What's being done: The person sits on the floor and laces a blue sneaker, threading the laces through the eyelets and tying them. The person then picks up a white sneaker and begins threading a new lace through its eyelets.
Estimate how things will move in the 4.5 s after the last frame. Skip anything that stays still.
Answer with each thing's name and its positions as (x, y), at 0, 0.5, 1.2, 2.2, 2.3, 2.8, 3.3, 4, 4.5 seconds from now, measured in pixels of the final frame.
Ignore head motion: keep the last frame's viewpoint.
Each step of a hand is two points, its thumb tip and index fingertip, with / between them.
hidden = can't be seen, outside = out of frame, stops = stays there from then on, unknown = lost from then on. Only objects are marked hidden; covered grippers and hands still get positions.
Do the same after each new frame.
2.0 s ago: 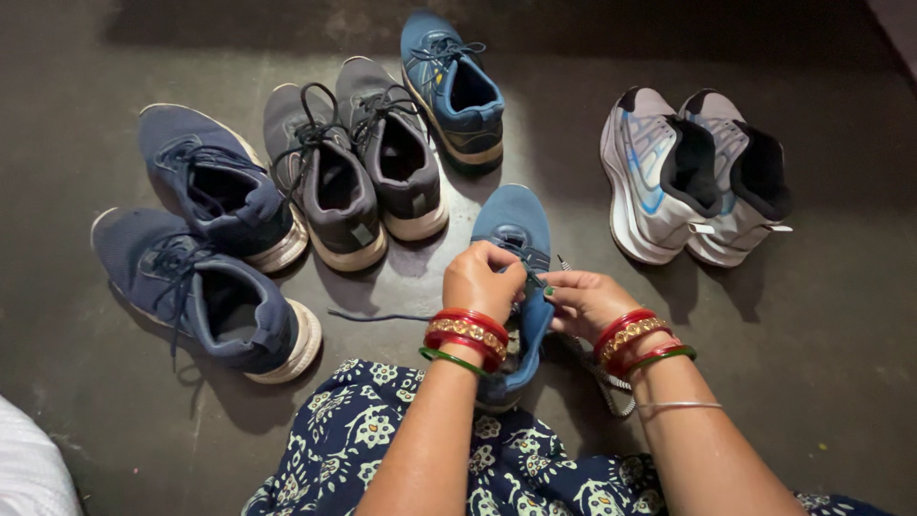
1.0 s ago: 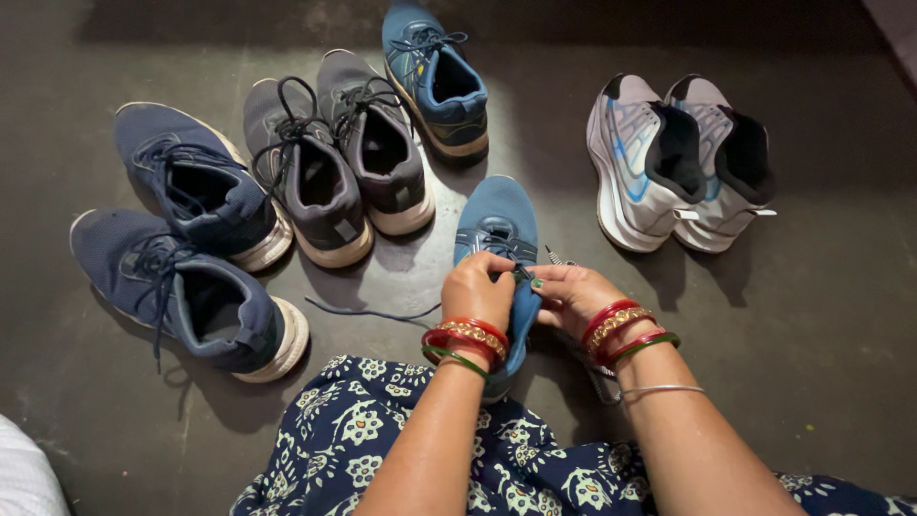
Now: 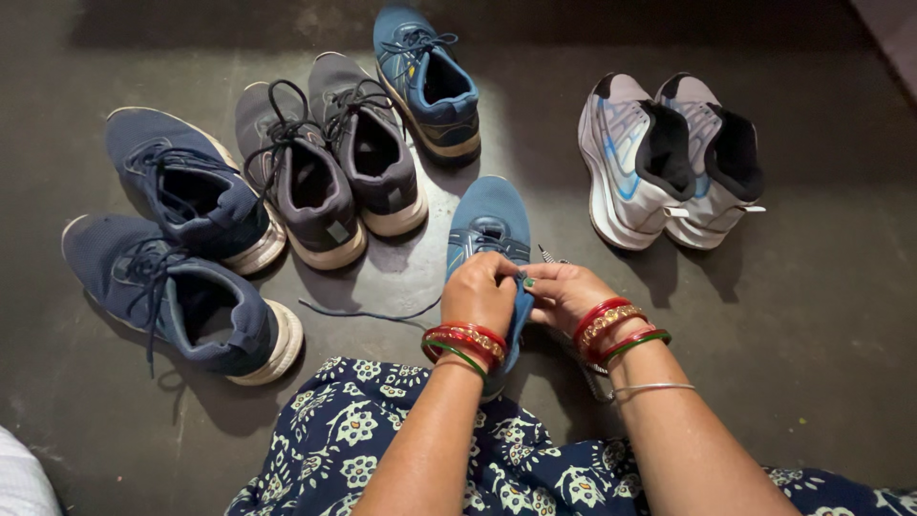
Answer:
light blue sneaker: (499, 282) (499, 281) (494, 288) (481, 293) stops
dark blue shoelace: (496, 254) (496, 252) (505, 261) (517, 273) (518, 272) (519, 272) (508, 274) (472, 267) (468, 268)
left hand: (509, 275)/(510, 271) (510, 269)/(507, 268) (476, 249)/(482, 237) (444, 236)/(451, 223) (444, 242)/(451, 227) (474, 274)/(457, 256) (474, 300)/(454, 277) (456, 293)/(452, 272) (450, 290)/(456, 277)
right hand: (527, 280)/(511, 275) (528, 269)/(516, 275) (549, 258)/(539, 266) (867, 133)/(885, 153) (867, 128)/(888, 142) (886, 122)/(890, 127) (667, 122)/(650, 121) (477, 253)/(468, 252) (465, 261)/(461, 265)

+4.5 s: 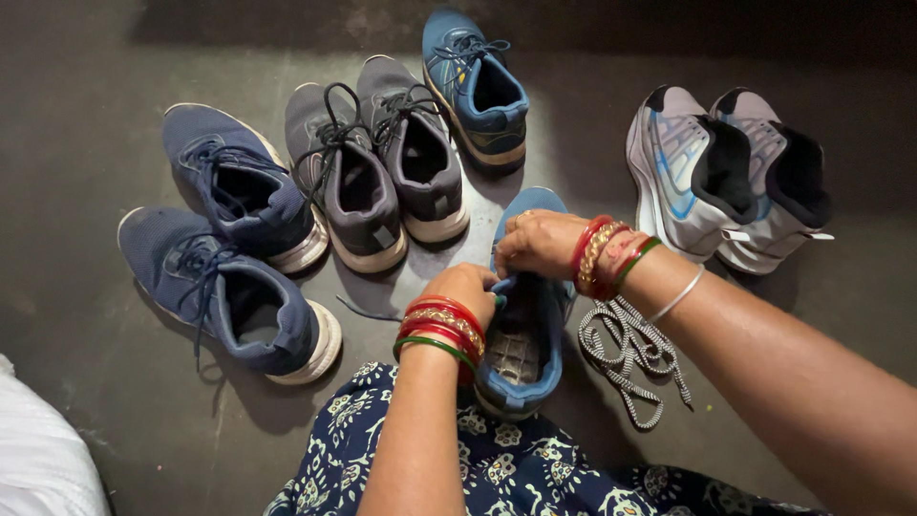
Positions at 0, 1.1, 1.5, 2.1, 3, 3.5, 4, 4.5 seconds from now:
light blue sneaker: (526, 301) (529, 299) (527, 303) (530, 301) (537, 305) (558, 313) (559, 311) (533, 293)
dark blue shoelace: (510, 277) (513, 275) (514, 280) (516, 277) (518, 277) (540, 284) (539, 284) (537, 252)
left hand: (492, 299)/(497, 285) (484, 287)/(496, 274) (507, 300)/(499, 293) (510, 295)/(505, 278) (504, 295)/(506, 285) (528, 297)/(527, 303) (530, 294)/(527, 302) (499, 281)/(502, 260)
right hand: (508, 269)/(503, 273) (511, 275)/(506, 276) (510, 286)/(506, 285) (514, 283)/(513, 275) (528, 274)/(523, 272) (542, 285)/(534, 283) (542, 289)/(542, 287) (557, 237)/(546, 223)

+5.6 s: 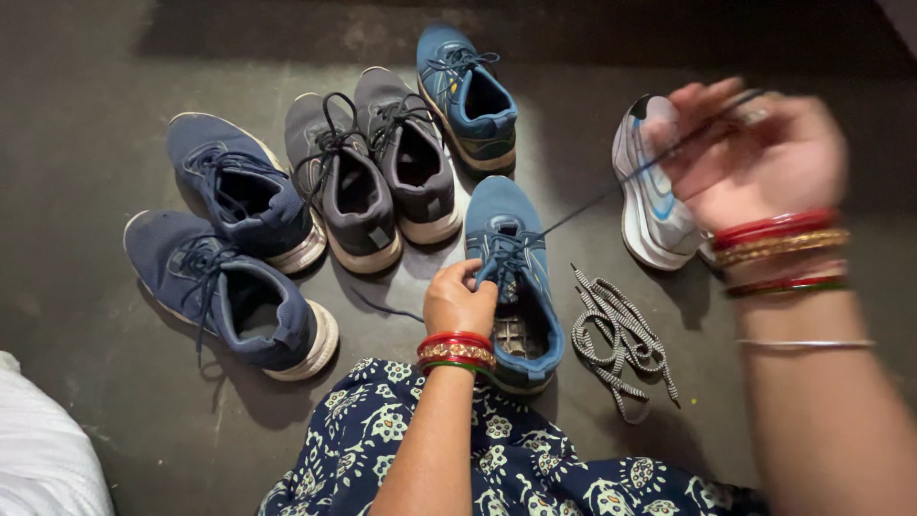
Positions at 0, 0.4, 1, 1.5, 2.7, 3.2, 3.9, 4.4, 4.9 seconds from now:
left hand: (486, 283)/(477, 264) (495, 284)/(489, 263) (494, 281)/(492, 268) (489, 226)/(518, 192) (528, 263)/(521, 264) (536, 270)/(531, 270) stops
right hand: (764, 103)/(737, 106) (801, 73)/(808, 105) (811, 48)/(813, 95) (544, 192)/(522, 216) (555, 276)/(544, 268) (556, 276)/(540, 271) (556, 276)/(538, 271) (556, 279)/(543, 273) (561, 280)/(546, 274)

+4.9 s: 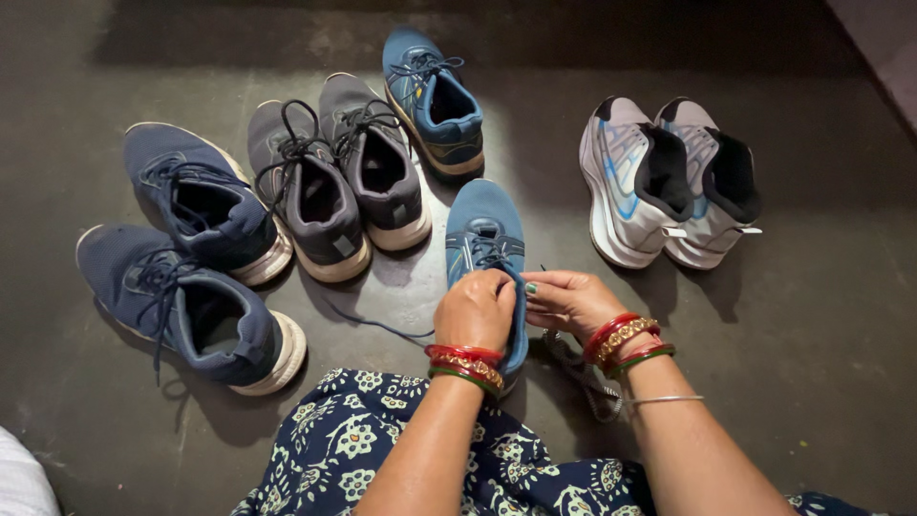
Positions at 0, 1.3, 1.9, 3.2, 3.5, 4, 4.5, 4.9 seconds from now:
dark blue shoelace: (490, 259) (490, 258) (490, 253) (488, 246) stops
left hand: (511, 282)/(506, 283) (503, 284)/(503, 283) (500, 285)/(492, 262) (491, 267)/(490, 242) (492, 261)/(497, 245) (490, 269)/(492, 264) (492, 270)/(496, 261) (494, 272)/(500, 250)
right hand: (534, 287)/(520, 282) (530, 282)/(519, 278) (529, 281)/(517, 277) (520, 279)/(509, 272) (523, 275)/(511, 270) (522, 274)/(511, 271) (514, 284)/(513, 272) (515, 282)/(510, 271)

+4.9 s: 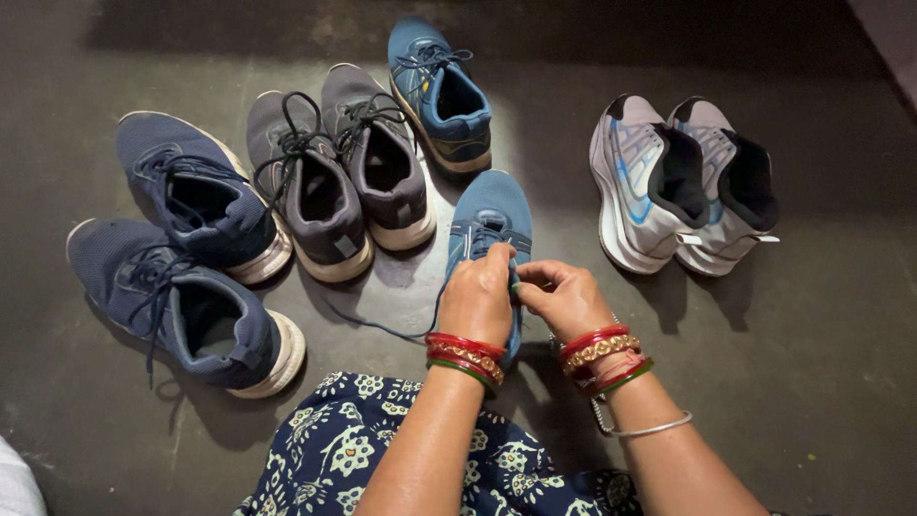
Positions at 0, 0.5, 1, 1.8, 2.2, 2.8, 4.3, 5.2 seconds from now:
light blue sneaker: (496, 275) (499, 276) (493, 282) (491, 294) (491, 294) (491, 294) (496, 288) (495, 315)
dark blue shoelace: (494, 244) (501, 249) (507, 268) (492, 269) (489, 268) (502, 254) (493, 261) (493, 278)
left hand: (501, 277)/(508, 254) (502, 271)/(511, 248) (483, 282)/(476, 262) (466, 295)/(456, 290) (449, 275)/(446, 281) (502, 242)/(494, 248) (504, 301)/(497, 283) (456, 303)/(454, 305)
right hand: (522, 287)/(517, 275) (533, 271)/(530, 273) (693, 197)/(683, 201) (558, 274)/(563, 307) (524, 267)/(523, 278) (500, 280)/(488, 270) (513, 289)/(518, 261) (534, 268)/(521, 261)

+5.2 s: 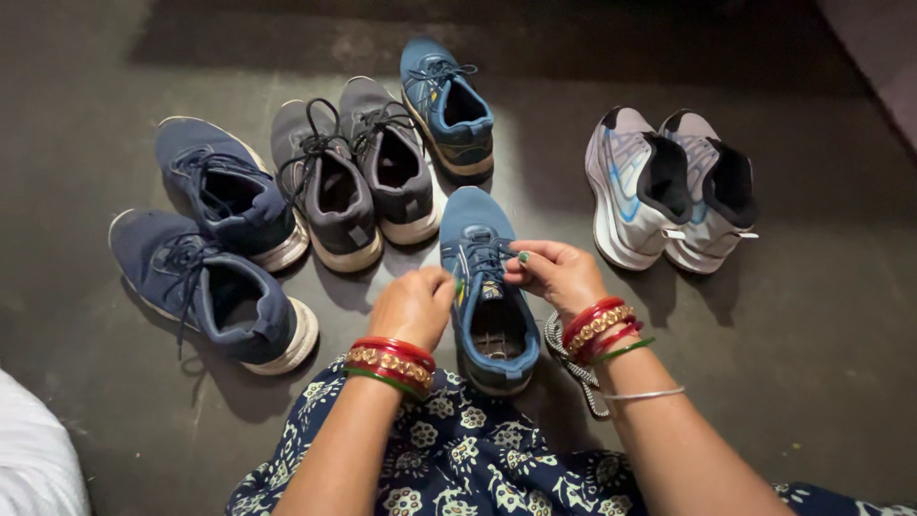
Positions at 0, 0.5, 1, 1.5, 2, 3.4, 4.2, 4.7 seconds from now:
dark blue shoelace: (486, 262) (506, 258) (484, 259) (482, 259) (484, 259) (481, 266) stops
left hand: (451, 281)/(450, 285) (520, 233)/(513, 248) (472, 271)/(494, 260) (481, 258)/(498, 247) (457, 239)/(469, 230) (454, 289)/(457, 268) (461, 287)/(465, 282) (450, 290)/(455, 288)
right hand: (524, 254)/(513, 249) (498, 284)/(492, 278) (501, 277)/(490, 274) (498, 264)/(485, 254) (509, 252)/(501, 241) (523, 289)/(502, 271) (519, 272)/(526, 288) (528, 271)/(533, 286)

